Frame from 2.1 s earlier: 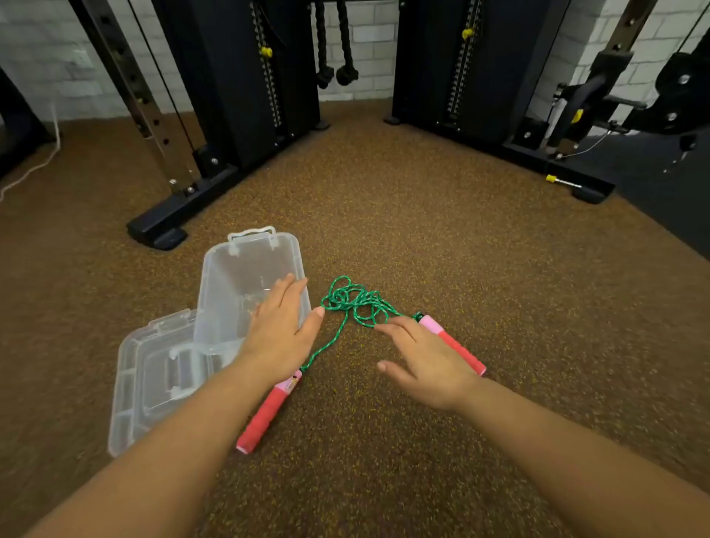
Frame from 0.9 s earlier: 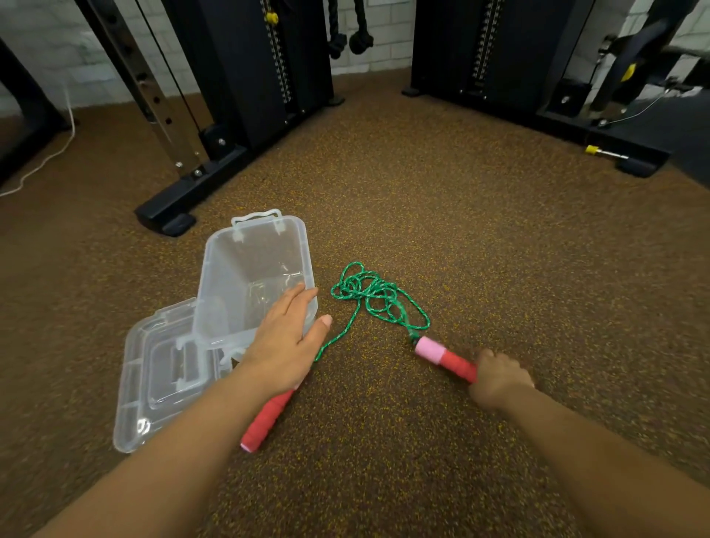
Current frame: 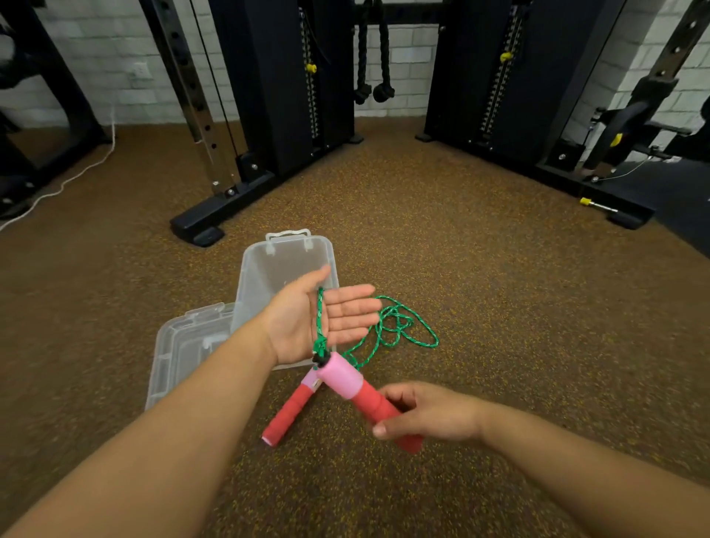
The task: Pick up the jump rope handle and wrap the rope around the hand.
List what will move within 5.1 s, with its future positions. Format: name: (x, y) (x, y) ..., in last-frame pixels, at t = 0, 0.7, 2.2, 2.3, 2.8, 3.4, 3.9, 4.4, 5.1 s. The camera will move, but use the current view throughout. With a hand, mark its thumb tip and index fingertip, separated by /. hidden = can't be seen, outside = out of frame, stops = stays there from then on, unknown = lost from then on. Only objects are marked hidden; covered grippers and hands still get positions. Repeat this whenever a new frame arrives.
green jump rope with red and pink handles: (331, 355) (335, 363) (353, 350) (353, 351) (330, 329) (336, 334) (352, 362) (346, 336) (331, 330)
left hand: (332, 269)/(373, 298) (356, 290)/(392, 310) (367, 280)/(404, 370) (373, 283)/(407, 373) (338, 263)/(362, 281) (333, 265)/(385, 303) (379, 284)/(411, 380) (365, 281)/(396, 298) (336, 256)/(362, 341)
right hand: (370, 433)/(366, 417) (360, 452)/(358, 385) (379, 295)/(378, 300) (378, 295)/(380, 302) (391, 339)/(389, 351) (354, 361)/(351, 362) (377, 289)/(375, 291) (361, 345)/(361, 356) (348, 316)/(351, 334)

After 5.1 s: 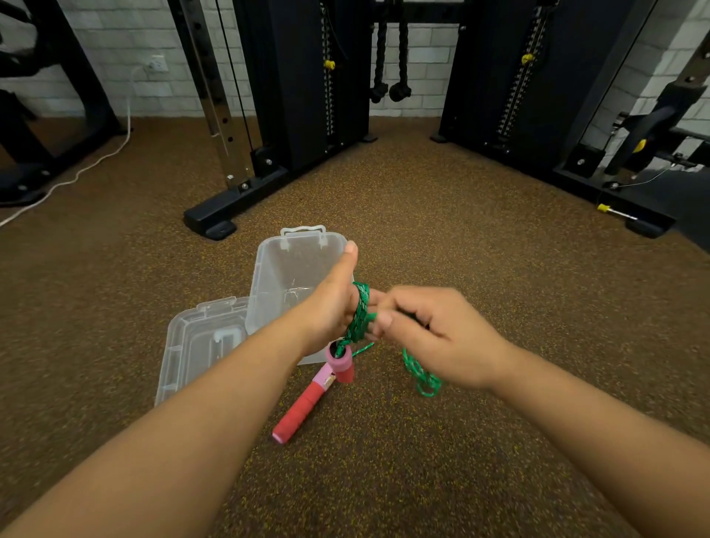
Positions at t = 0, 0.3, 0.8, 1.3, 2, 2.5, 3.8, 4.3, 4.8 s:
green jump rope with red and pink handles: (356, 327) (362, 340) (367, 349) (345, 352) (342, 328) (352, 319) (336, 324) (348, 313) (358, 357)
left hand: (361, 252)/(387, 340) (371, 259)/(408, 356) (405, 306)/(433, 344) (384, 279)/(375, 310) (352, 252)/(365, 271) (324, 240)/(368, 281) (355, 261)/(360, 285) (323, 235)/(378, 284) (396, 322)/(422, 353)
right hand: (376, 313)/(378, 331) (397, 275)/(394, 292) (394, 288)/(395, 305) (423, 304)/(411, 289) (407, 331)/(407, 328) (357, 365)/(359, 365) (371, 343)/(362, 362) (354, 364)/(357, 370) (390, 291)/(391, 308)

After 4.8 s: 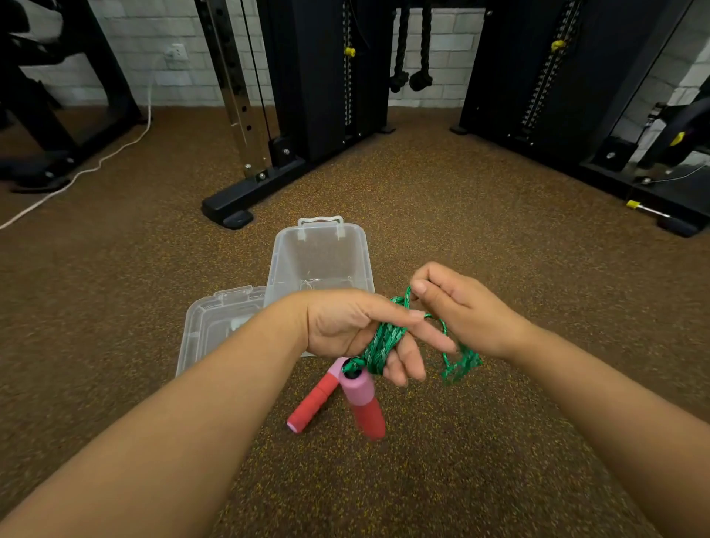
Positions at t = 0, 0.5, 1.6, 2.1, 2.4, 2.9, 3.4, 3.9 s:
green jump rope with red and pink handles: (379, 349) (358, 305) (368, 301) (354, 336) (345, 326) (343, 323) (347, 318) (364, 296)
left hand: (420, 315)/(446, 349) (379, 247)/(401, 262) (380, 241)/(406, 270) (419, 287)/(416, 324) (393, 260)/(379, 288) (391, 258)/(377, 284) (388, 248)/(375, 275) (375, 234)/(407, 258)
right hand: (413, 283)/(414, 301) (412, 313)/(394, 332) (384, 348)/(392, 355) (419, 274)/(407, 291) (424, 298)/(397, 310) (421, 289)/(405, 285) (409, 314)/(393, 324) (378, 349)/(385, 360)

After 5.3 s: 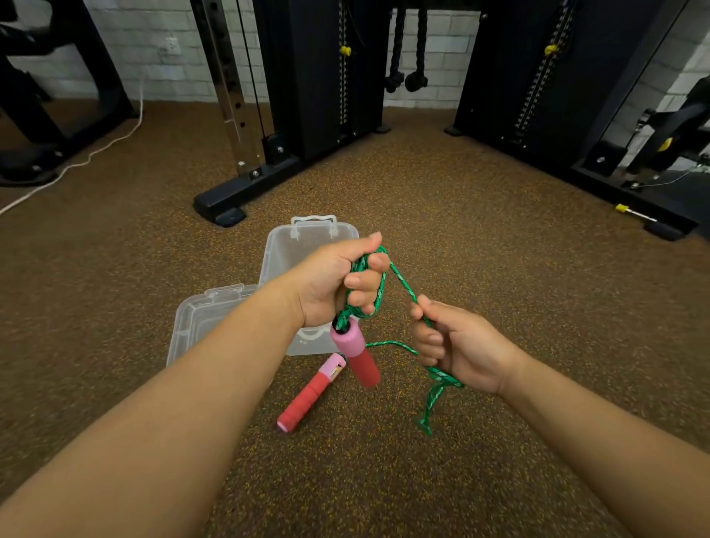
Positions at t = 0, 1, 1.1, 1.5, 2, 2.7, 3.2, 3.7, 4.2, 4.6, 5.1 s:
green jump rope with red and pink handles: (351, 313) (348, 331) (341, 321) (347, 295) (364, 306) (375, 315) (357, 294) (352, 287) (365, 331) (366, 335) (366, 301)
left hand: (384, 236)/(373, 264) (397, 257)/(377, 282) (388, 246)/(369, 271) (363, 227)/(365, 248) (372, 219)/(399, 318) (405, 273)/(426, 307) (381, 240)/(391, 267) (357, 233)/(380, 254) (375, 233)/(404, 340) (406, 300)/(427, 340) (385, 250)/(414, 272)
right hand: (417, 297)/(415, 316) (393, 290)/(374, 289) (402, 290)/(387, 308) (375, 354)/(375, 364) (391, 281)/(386, 292) (393, 303)/(384, 312) (386, 334)/(379, 351) (358, 370)/(377, 374) (397, 268)/(390, 270) (402, 293)/(393, 309) (386, 324)/(380, 346)

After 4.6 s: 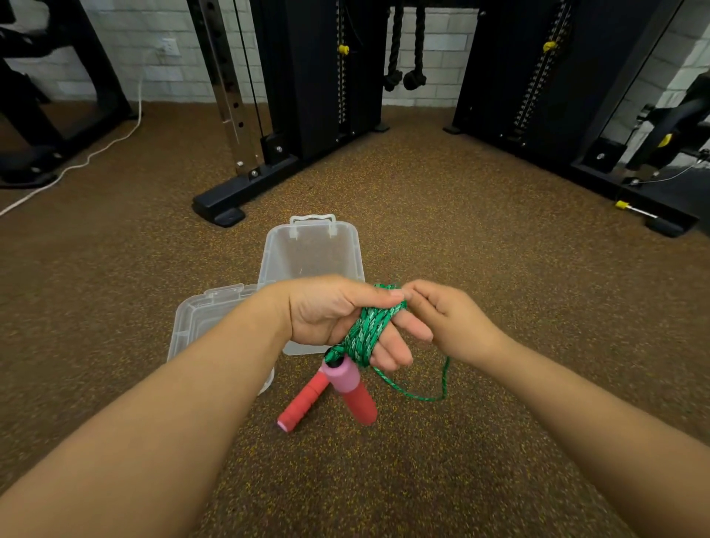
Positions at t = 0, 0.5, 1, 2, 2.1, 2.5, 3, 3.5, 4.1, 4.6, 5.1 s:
green jump rope with red and pink handles: (365, 334) (365, 300) (342, 281) (345, 319) (343, 314) (348, 304) (360, 284) (377, 309) (394, 317) (380, 292) (360, 275)
left hand: (404, 298)/(426, 338) (382, 248)/(412, 270) (343, 230)/(366, 244) (395, 258)/(380, 294) (388, 242)/(373, 280) (372, 218)/(364, 254) (360, 225)/(384, 253) (399, 234)/(413, 324) (425, 253)/(449, 304) (396, 218)/(402, 247) (366, 205)/(381, 223)
right hand: (400, 292)/(392, 308) (385, 323)/(379, 344) (364, 349)/(364, 369) (411, 272)/(410, 302) (414, 280)/(414, 308) (405, 303)/(402, 328) (371, 304)/(366, 330) (403, 264)/(399, 284) (425, 259)/(421, 288) (407, 289)/(401, 311) (371, 342)/(373, 312)

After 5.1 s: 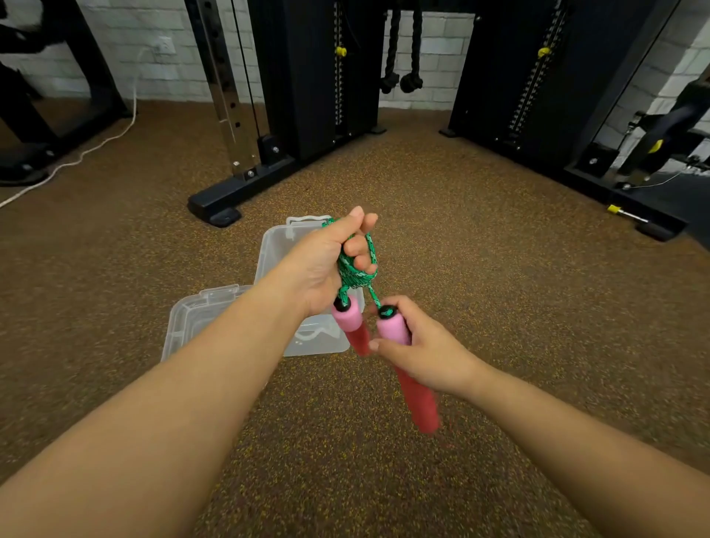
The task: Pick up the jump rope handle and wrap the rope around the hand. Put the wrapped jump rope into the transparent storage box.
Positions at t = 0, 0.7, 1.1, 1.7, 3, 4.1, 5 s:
green jump rope with red and pink handles: (357, 276) (397, 287) (399, 282) (385, 256) (279, 261) (332, 238) (334, 293)
transparent plastic storage box: (291, 255) (291, 255) (291, 255) (291, 255) (297, 292) (320, 326) (320, 326)
left hand: (364, 207)/(378, 225) (423, 288)/(423, 282) (420, 291)/(430, 272) (377, 216)/(381, 218) (272, 225)/(287, 217) (325, 191)/(336, 184) (334, 273)/(339, 272)
right hand: (368, 343)/(370, 313) (414, 269)/(394, 268) (409, 261)/(399, 259) (394, 280)/(385, 254) (343, 327)/(334, 320) (316, 331)/(325, 305) (325, 342)/(338, 323)

